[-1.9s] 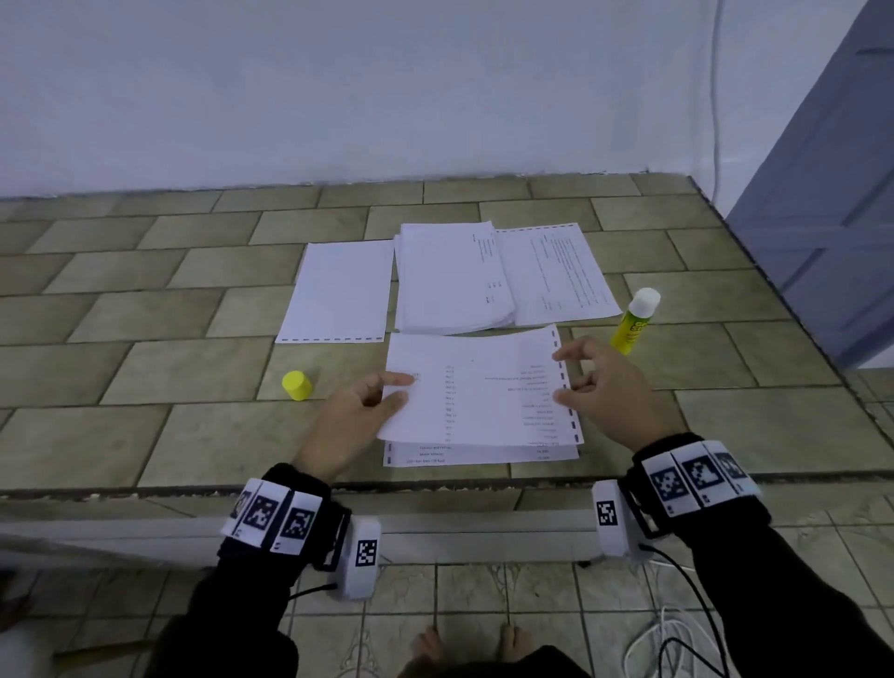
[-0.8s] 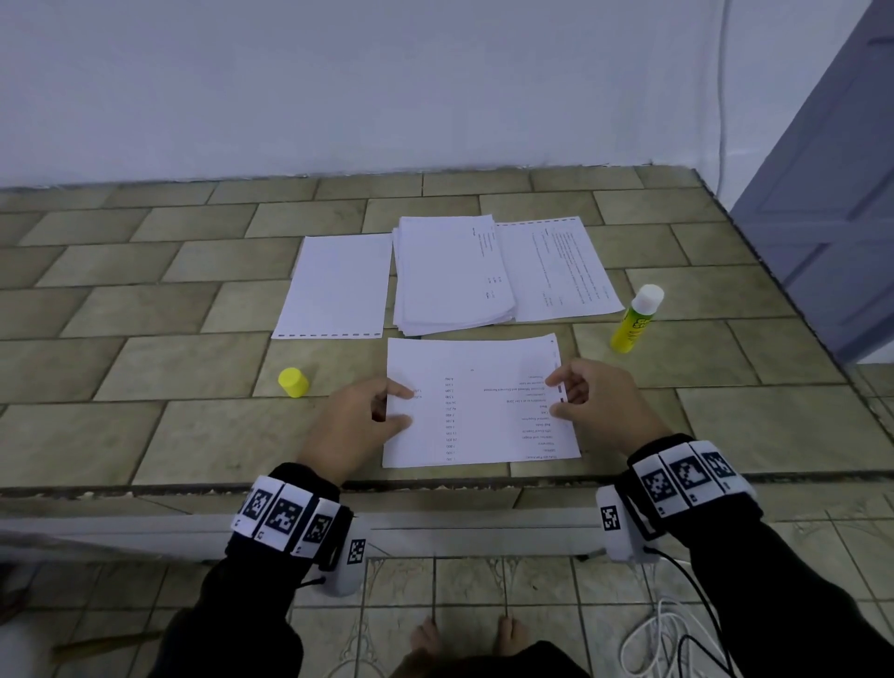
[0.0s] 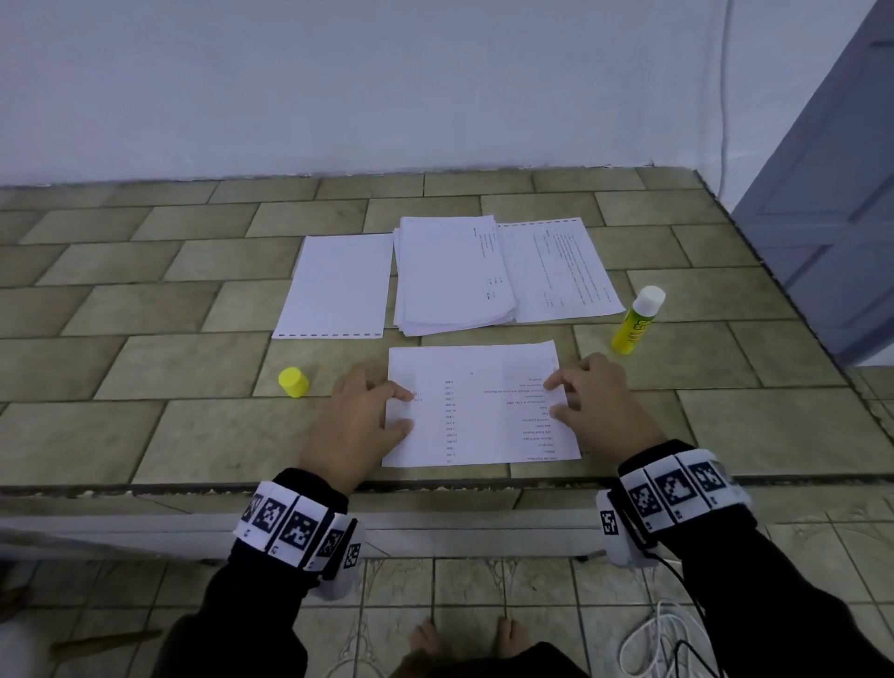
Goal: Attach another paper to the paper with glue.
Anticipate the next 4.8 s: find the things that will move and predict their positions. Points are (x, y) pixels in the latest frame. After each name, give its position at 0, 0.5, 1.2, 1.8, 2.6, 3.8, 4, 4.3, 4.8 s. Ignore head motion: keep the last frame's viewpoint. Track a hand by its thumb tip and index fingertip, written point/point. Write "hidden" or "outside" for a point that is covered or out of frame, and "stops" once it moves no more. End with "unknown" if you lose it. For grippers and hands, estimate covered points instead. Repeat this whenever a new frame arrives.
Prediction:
paper sheet with printed list: (479, 403) (477, 403) (478, 404) (481, 404) (477, 405) (483, 342) (469, 252) (452, 255) (447, 269)
left hand: (406, 423)/(411, 401) (419, 393)/(409, 355) (419, 396)/(408, 368) (419, 393)/(409, 360) (417, 393)/(408, 358) (427, 390)/(377, 337) (428, 391)/(374, 336) (426, 389)/(385, 340) (426, 389)/(390, 345)
right hand: (552, 404)/(545, 383) (472, 401)/(481, 367) (496, 384)/(531, 347) (526, 395)/(548, 347) (511, 375)/(538, 339) (558, 291)/(549, 292) (560, 246)/(553, 236) (512, 274)/(512, 259) (494, 304)/(495, 296)

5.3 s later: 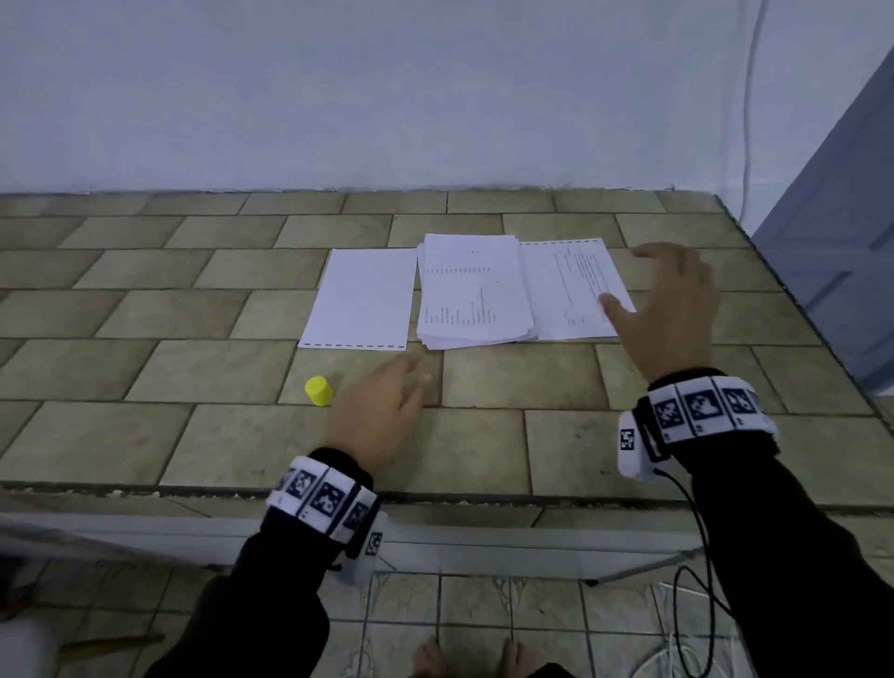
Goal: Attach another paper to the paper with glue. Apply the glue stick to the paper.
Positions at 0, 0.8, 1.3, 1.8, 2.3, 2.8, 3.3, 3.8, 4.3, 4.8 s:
blank sheet with dashed edge: (362, 298) (368, 292) (416, 252) (511, 409) (509, 409) (500, 421) (490, 430) (488, 429) (503, 432) (501, 432)
yellow glue stick: (657, 347) (656, 347) (658, 346) (651, 346) (593, 358) (537, 356) (448, 349) (442, 354) (584, 356) (513, 375)
left hand: (426, 374)/(417, 357) (389, 333)/(363, 325) (428, 302)/(409, 319) (452, 466)/(471, 411) (444, 455)/(466, 417) (430, 424)/(418, 378) (445, 423)/(404, 369) (445, 425)/(407, 370) (446, 426)/(413, 369) (454, 434)/(427, 376)
right hand: (604, 295)/(634, 257) (633, 348)/(656, 330) (630, 348)/(652, 328) (624, 350)/(641, 324) (577, 361)/(582, 335) (521, 360)/(528, 336) (437, 362)/(446, 355) (431, 363)/(442, 349) (565, 358)/(580, 356) (491, 383)/(504, 373)

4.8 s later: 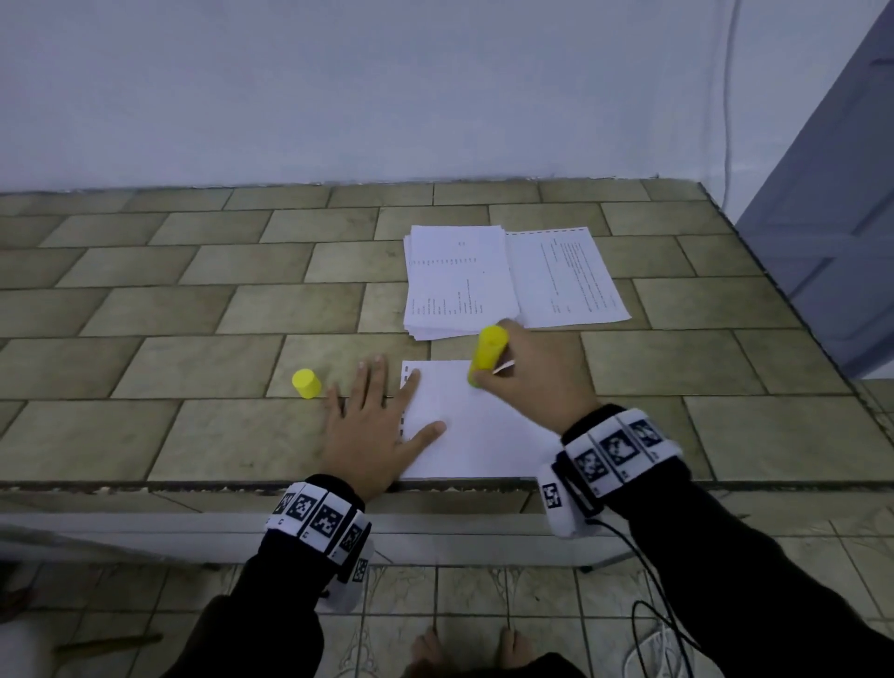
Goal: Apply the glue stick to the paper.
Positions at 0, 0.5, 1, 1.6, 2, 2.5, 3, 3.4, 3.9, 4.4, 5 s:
yellow glue stick: (487, 355) (429, 380) (581, 366) (422, 422) (461, 422) (601, 412) (453, 417) (422, 398) (452, 351) (495, 425) (491, 340)
left hand: (440, 422)/(415, 367) (443, 421)/(411, 373) (433, 418)/(412, 367) (410, 414)/(408, 365) (411, 408)/(407, 360) (411, 407)/(403, 379) (404, 402)/(407, 376) (403, 403)/(400, 372) (403, 403)/(409, 369) (442, 423)/(408, 368) (441, 424)/(408, 368)
right hand: (477, 371)/(489, 360) (422, 395)/(427, 373) (569, 372)/(581, 377) (412, 440)/(409, 418) (449, 439)/(454, 425) (588, 436)/(593, 423) (444, 440)/(444, 415) (419, 421)/(419, 400) (445, 370)/(453, 357) (487, 442)/(488, 426) (486, 360)/(494, 349)

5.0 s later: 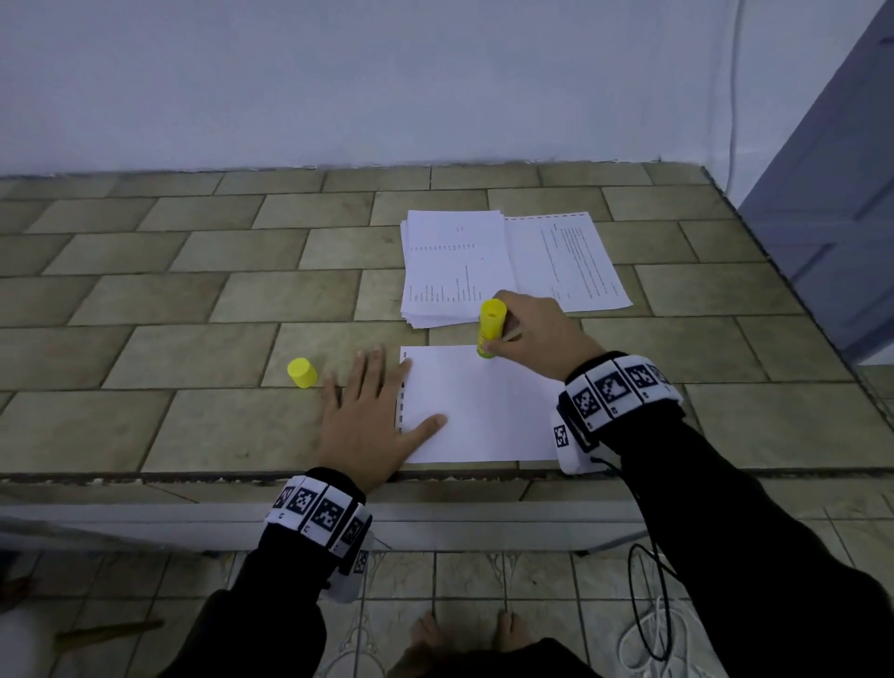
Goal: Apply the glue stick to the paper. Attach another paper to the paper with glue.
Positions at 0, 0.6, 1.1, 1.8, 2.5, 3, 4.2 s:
blank sheet with dashed edge: (485, 403) (489, 402) (491, 402) (491, 402) (490, 401) (488, 397) (506, 427)
paper sheet with printed paragraphs: (563, 261) (563, 261) (563, 261) (563, 261) (563, 261) (561, 259) (484, 361)
yellow glue stick: (490, 327) (574, 399) (562, 328) (610, 336) (633, 323) (653, 312) (653, 312)
left hand: (440, 413)/(405, 357) (441, 413)/(406, 357) (441, 412)/(406, 356) (439, 412)/(406, 357) (435, 409)/(406, 356) (433, 404)/(406, 352) (409, 383)/(422, 357)
right hand: (486, 348)/(494, 336) (566, 418)/(560, 399) (551, 344)/(561, 337) (610, 353)/(617, 332) (608, 272)/(636, 247) (534, 303)/(571, 284) (544, 380)/(535, 334)

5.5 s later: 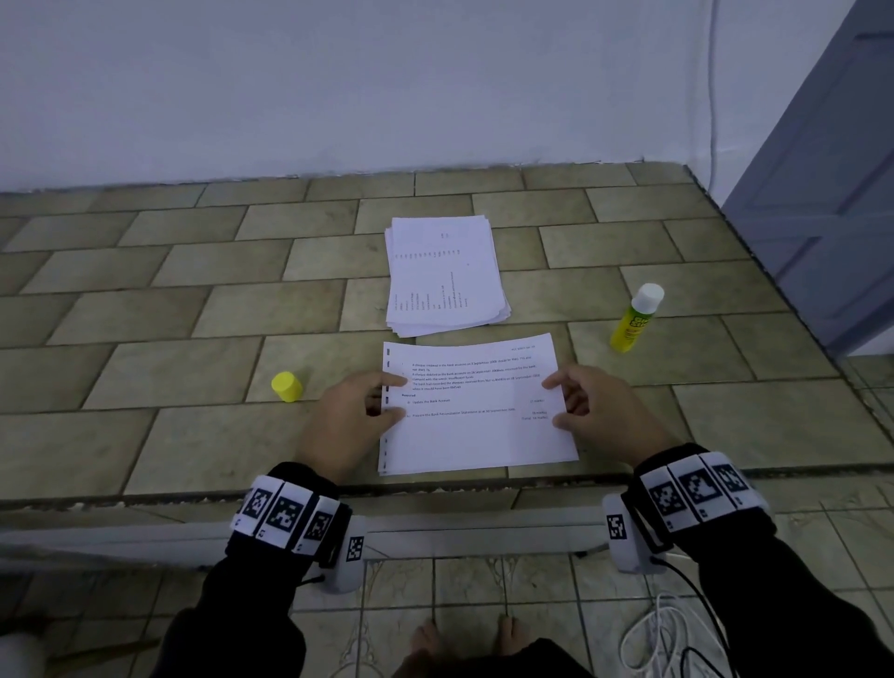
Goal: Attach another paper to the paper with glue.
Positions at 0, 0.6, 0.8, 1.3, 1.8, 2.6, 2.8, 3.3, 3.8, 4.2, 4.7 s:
left hand: (400, 410)/(406, 381) (402, 414)/(406, 383) (402, 413)/(406, 383) (416, 397)/(409, 358) (417, 407)/(409, 377) (418, 402)/(399, 370) (421, 399)/(396, 362) (419, 401)/(410, 370) (419, 401)/(402, 369) (418, 400)/(396, 362) (424, 395)/(399, 364)
right hand: (553, 416)/(544, 384) (554, 419)/(545, 386) (555, 418)/(545, 386) (558, 414)/(541, 384) (422, 412)/(428, 379) (440, 408)/(457, 368) (529, 389)/(544, 344) (443, 416)/(451, 369) (433, 417)/(445, 379) (510, 392)/(526, 344) (530, 365)/(526, 350)

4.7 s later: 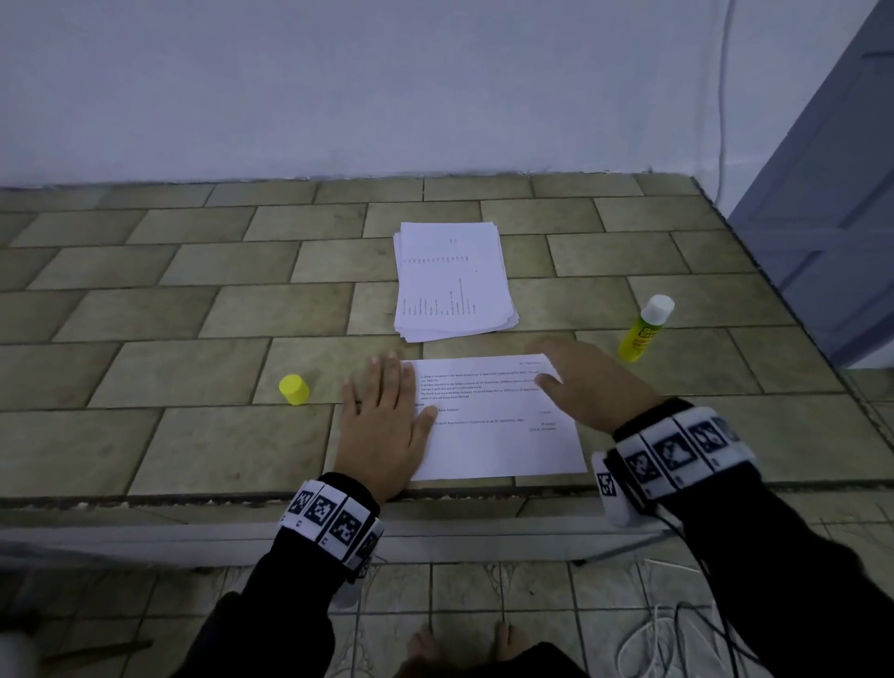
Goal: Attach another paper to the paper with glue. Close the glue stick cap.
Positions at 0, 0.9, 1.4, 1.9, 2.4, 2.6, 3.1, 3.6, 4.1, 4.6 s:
paper sheet with printed paragraphs: (483, 417) (500, 368) (471, 276) (458, 274) (467, 291) (471, 314) (487, 314) stops
stack of white papers: (454, 284) (454, 284) (454, 284) (455, 281) (461, 298) (465, 317) stops
yellow glue stick: (645, 328) (645, 328) (645, 328) (645, 328) (645, 328) (645, 328) (645, 328) (646, 323) (494, 316) (451, 318)
left hand: (432, 401)/(406, 369) (394, 359)/(355, 336) (368, 266)/(365, 269) (391, 295)/(397, 311) (411, 313)/(413, 318) (398, 340)/(404, 327) (392, 338)/(397, 330) (384, 314)/(380, 305) (483, 303)/(482, 299) (437, 297)/(442, 295)
right hand: (538, 373)/(534, 358) (568, 314)/(564, 309) (529, 282)/(522, 275) (499, 299)/(513, 296) (510, 324)/(524, 302) (523, 342)/(531, 320) (603, 292)/(661, 243) (618, 330)/(635, 309) (479, 332)/(482, 306) (485, 319)/(478, 327)

